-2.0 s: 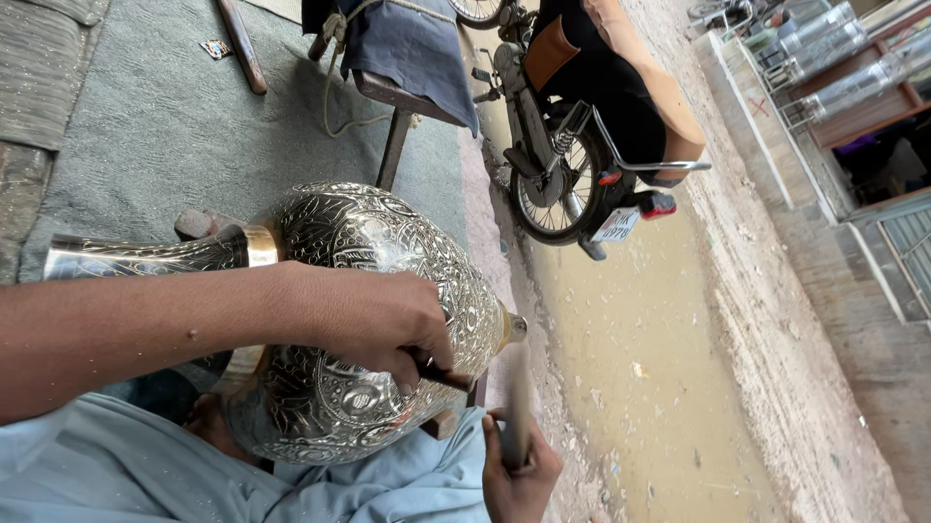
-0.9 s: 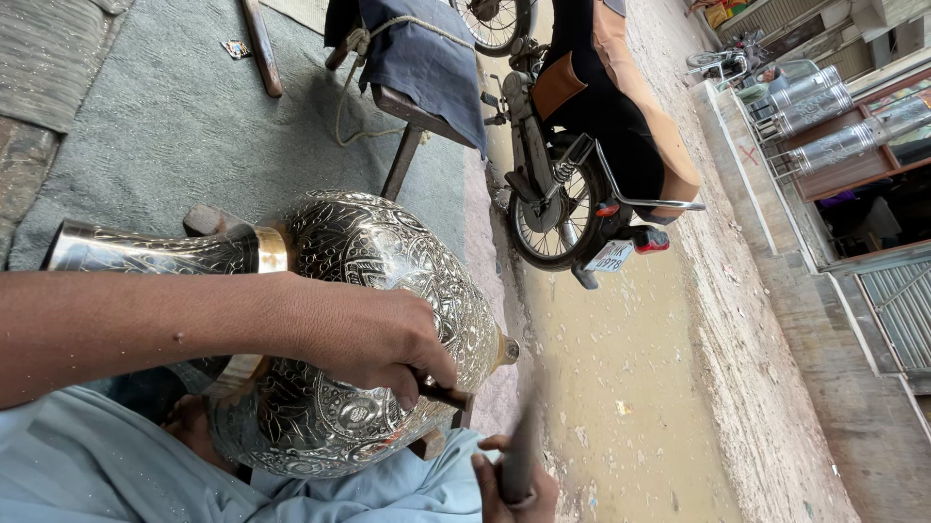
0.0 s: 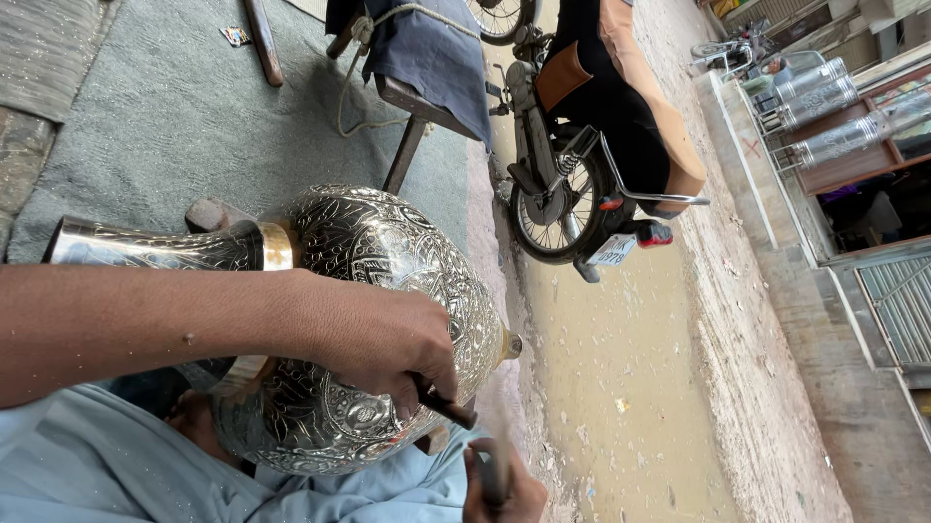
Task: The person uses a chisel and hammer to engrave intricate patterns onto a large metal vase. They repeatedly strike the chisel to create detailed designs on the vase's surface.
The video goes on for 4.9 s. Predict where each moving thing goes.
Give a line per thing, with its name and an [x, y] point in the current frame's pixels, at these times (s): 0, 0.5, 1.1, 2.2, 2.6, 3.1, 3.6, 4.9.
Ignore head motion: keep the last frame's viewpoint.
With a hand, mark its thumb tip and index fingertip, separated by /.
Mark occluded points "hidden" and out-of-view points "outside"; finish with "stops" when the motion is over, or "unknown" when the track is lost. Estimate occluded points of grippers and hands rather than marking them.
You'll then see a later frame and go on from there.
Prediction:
small metal chisel: [444, 405] [436, 420] [433, 417] [423, 424] [422, 238] [420, 273] [426, 277] [409, 293]
flat wooden hammer stick: [492, 474] [533, 487] [494, 440] [512, 424] [519, 418] [499, 344] [542, 313] [550, 311]
left hand: [410, 422]/[417, 414] [406, 427]/[415, 422] [404, 423]/[420, 423] [392, 419]/[389, 418] [420, 269]/[422, 247] [416, 299]/[444, 274] [412, 310]/[429, 287] [405, 315]/[427, 300]
right hand: [476, 456]/[488, 449] [472, 455]/[487, 451] [473, 449]/[488, 439] [487, 452]/[497, 444] [499, 423]/[509, 415] [493, 397]/[511, 389] [509, 346]/[515, 337] [500, 346]/[507, 333]

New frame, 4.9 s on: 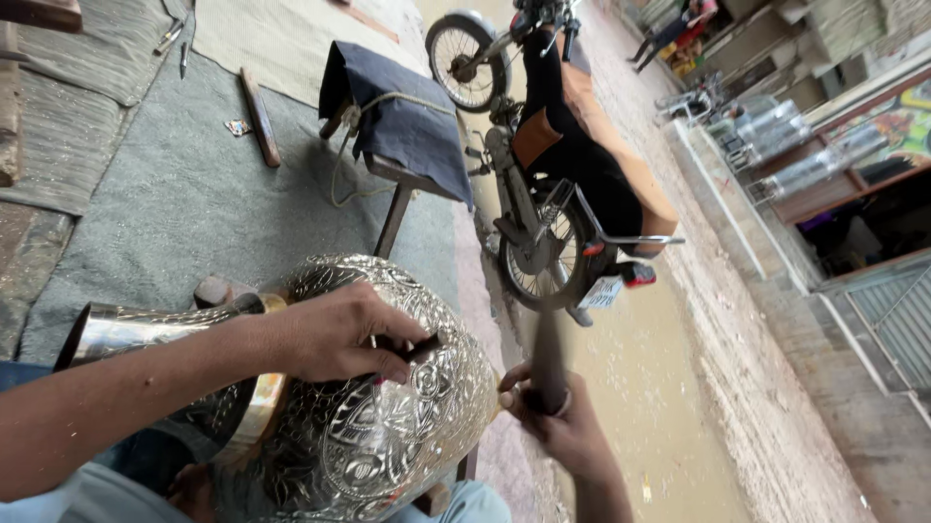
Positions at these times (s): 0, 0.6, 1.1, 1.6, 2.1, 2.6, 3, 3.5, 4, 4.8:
small metal chisel: [413, 352] [412, 351] [411, 346] [407, 348] [404, 346] [390, 337] [386, 336] [386, 329] [371, 336] [372, 337]
flat wooden hammer stick: [548, 356] [534, 348] [526, 365] [581, 299] [485, 341] [494, 310] [472, 310] [538, 243] [438, 311] [453, 311]
left hand: [411, 374]/[431, 357] [408, 374]/[425, 359] [403, 372]/[416, 360] [406, 371]/[414, 362] [400, 372]/[411, 362] [392, 363]/[398, 353] [389, 365]/[398, 349] [388, 367]/[393, 351] [378, 372]/[384, 357] [374, 371]/[382, 354]
right hand: [504, 395]/[510, 381] [499, 393]/[502, 379] [505, 392]/[512, 388] [507, 378]/[513, 371] [496, 375]/[504, 371] [510, 363]/[512, 346] [514, 357]/[516, 339] [514, 355]/[510, 329] [518, 340]/[519, 327] [518, 343]/[529, 327]

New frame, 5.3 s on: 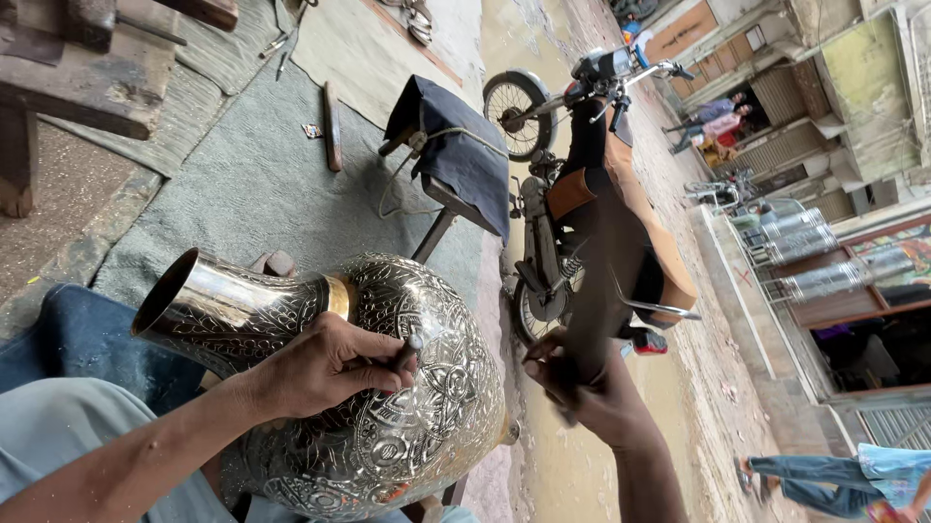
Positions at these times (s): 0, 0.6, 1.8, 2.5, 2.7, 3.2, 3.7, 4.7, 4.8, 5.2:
small metal chisel: [407, 353] [403, 355] [456, 418] [453, 431] [449, 435] [443, 446] [438, 460] stops
flat wooden hammer stick: [599, 298] [567, 295] outside [501, 479] [499, 487] [546, 504] [504, 518] [492, 522] outside outside
left hand: [400, 386]/[415, 369] [393, 390]/[408, 371] [448, 443]/[461, 433] [429, 454]/[455, 438] [427, 453]/[451, 442] [420, 463]/[438, 452] [417, 475]/[431, 466] [416, 474]/[431, 473] [413, 475]/[420, 470] [409, 477]/[420, 470]
right hand: [530, 374]/[533, 362] [521, 382]/[524, 362] [507, 513]/[525, 510] outside/[467, 522] outside outside outside outside outside outside

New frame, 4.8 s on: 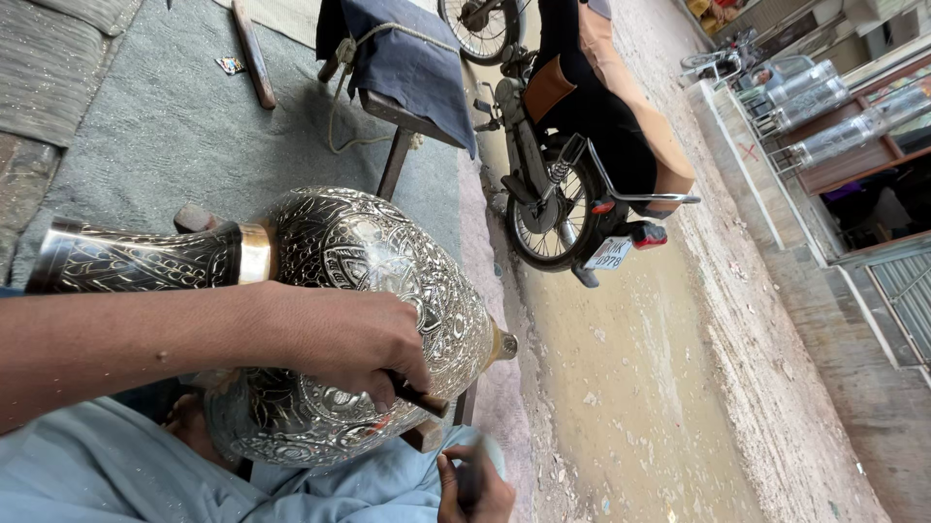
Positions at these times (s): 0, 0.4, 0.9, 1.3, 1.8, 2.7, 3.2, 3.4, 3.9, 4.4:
small metal chisel: [416, 397] [417, 401] [406, 405] [398, 410] [392, 415] [263, 330] [283, 340] [281, 344] [297, 347] [302, 348]
flat wooden hammer stick: [473, 472] [471, 476] [500, 455] [522, 463] [469, 461] [366, 264] [248, 293] [186, 309] [256, 311] [112, 345]
left hand: [390, 412]/[399, 406] [386, 415]/[399, 406] [380, 416]/[399, 409] [367, 418]/[389, 414] [365, 416]/[393, 416] [280, 340]/[277, 323] [291, 344]/[288, 333] [291, 344]/[285, 334] [298, 347]/[288, 337] [300, 352]/[293, 338]
right hand: [440, 464]/[448, 457] [439, 461]/[450, 454] [452, 454]/[460, 453] [451, 444]/[460, 442] [454, 453]/[461, 439] [490, 259]/[505, 270] [420, 244]/[429, 266] [399, 247]/[409, 258] [410, 254]/[434, 274] [359, 261]/[344, 267]

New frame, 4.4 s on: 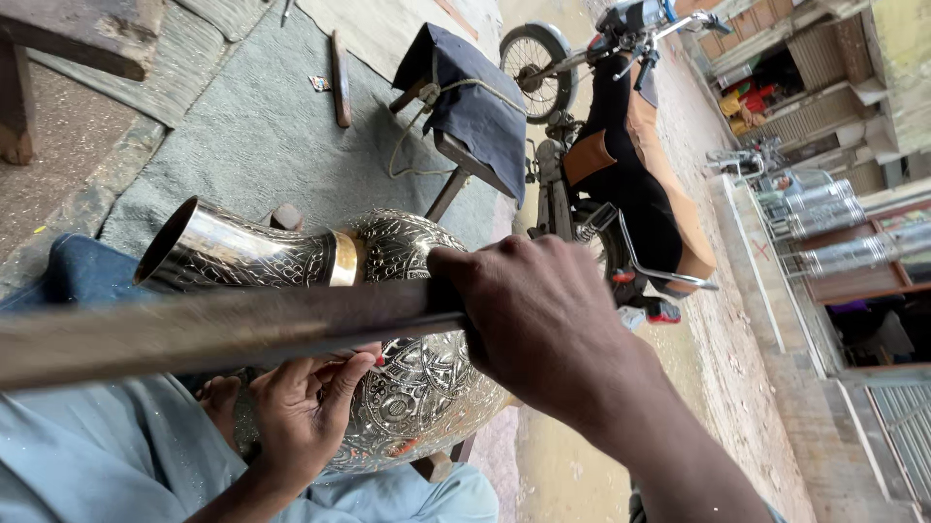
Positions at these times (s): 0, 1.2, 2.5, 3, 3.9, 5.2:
engraved metal vase: [378, 346] [378, 346] [335, 325] [350, 325] [360, 330] [377, 344]
small metal chisel: [367, 356] hidden [75, 323] [81, 321] [69, 337] [96, 335]
flat wooden hammer stick: [247, 328] [299, 365] hidden hidden hidden hidden
left hand: [365, 360]/[361, 346] [360, 389]/[357, 369] [67, 256]/[91, 269] [71, 257]/[79, 288] [59, 268]/[93, 277] [89, 254]/[108, 272]
right hand: [461, 294]/[448, 296] [514, 344]/[494, 337] [492, 483]/[502, 473] [540, 385]/[520, 365] [575, 382]/[553, 371] [569, 397]/[548, 374]

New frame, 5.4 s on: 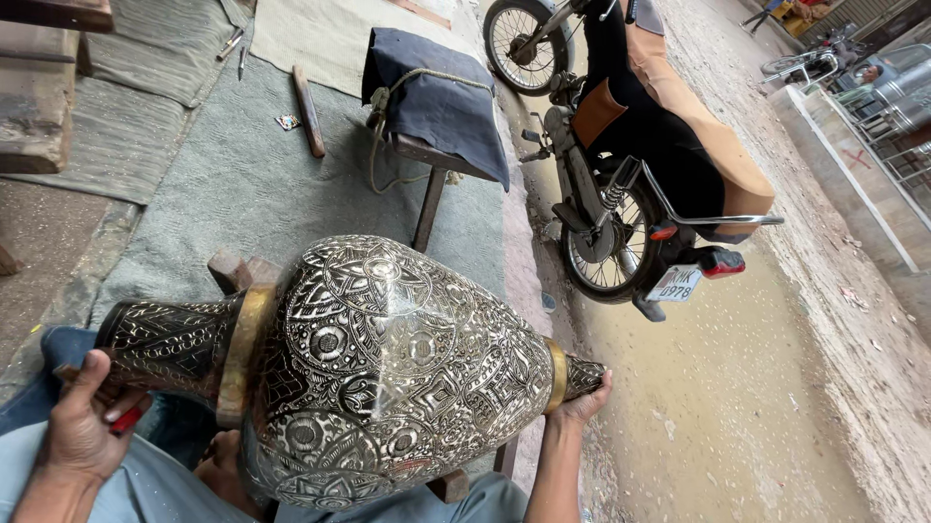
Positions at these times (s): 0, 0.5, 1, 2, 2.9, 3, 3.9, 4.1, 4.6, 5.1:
small metal chisel: [116, 415] [100, 422] [181, 414] [406, 394] [448, 434] [447, 432] [438, 437] [435, 434] [437, 442] [427, 444]
flat wooden hammer stick: hidden hidden hidden outside [628, 517] [622, 515] [536, 486] [541, 486] [497, 457] [568, 469]
left hand: [93, 353]/[114, 371] [77, 362]/[88, 387] [48, 465]/[8, 429] [406, 428]/[401, 400] [423, 463]/[469, 432] [419, 465]/[469, 431] [411, 463]/[449, 439] [408, 462]/[448, 436] [405, 471]/[444, 443] [399, 465]/[440, 445]
right hand: [609, 372]/[578, 353] [611, 364]/[581, 351] outside outside outside outside [481, 510]/[490, 506] [481, 506]/[492, 503] [487, 502]/[499, 496] [486, 499]/[497, 495]

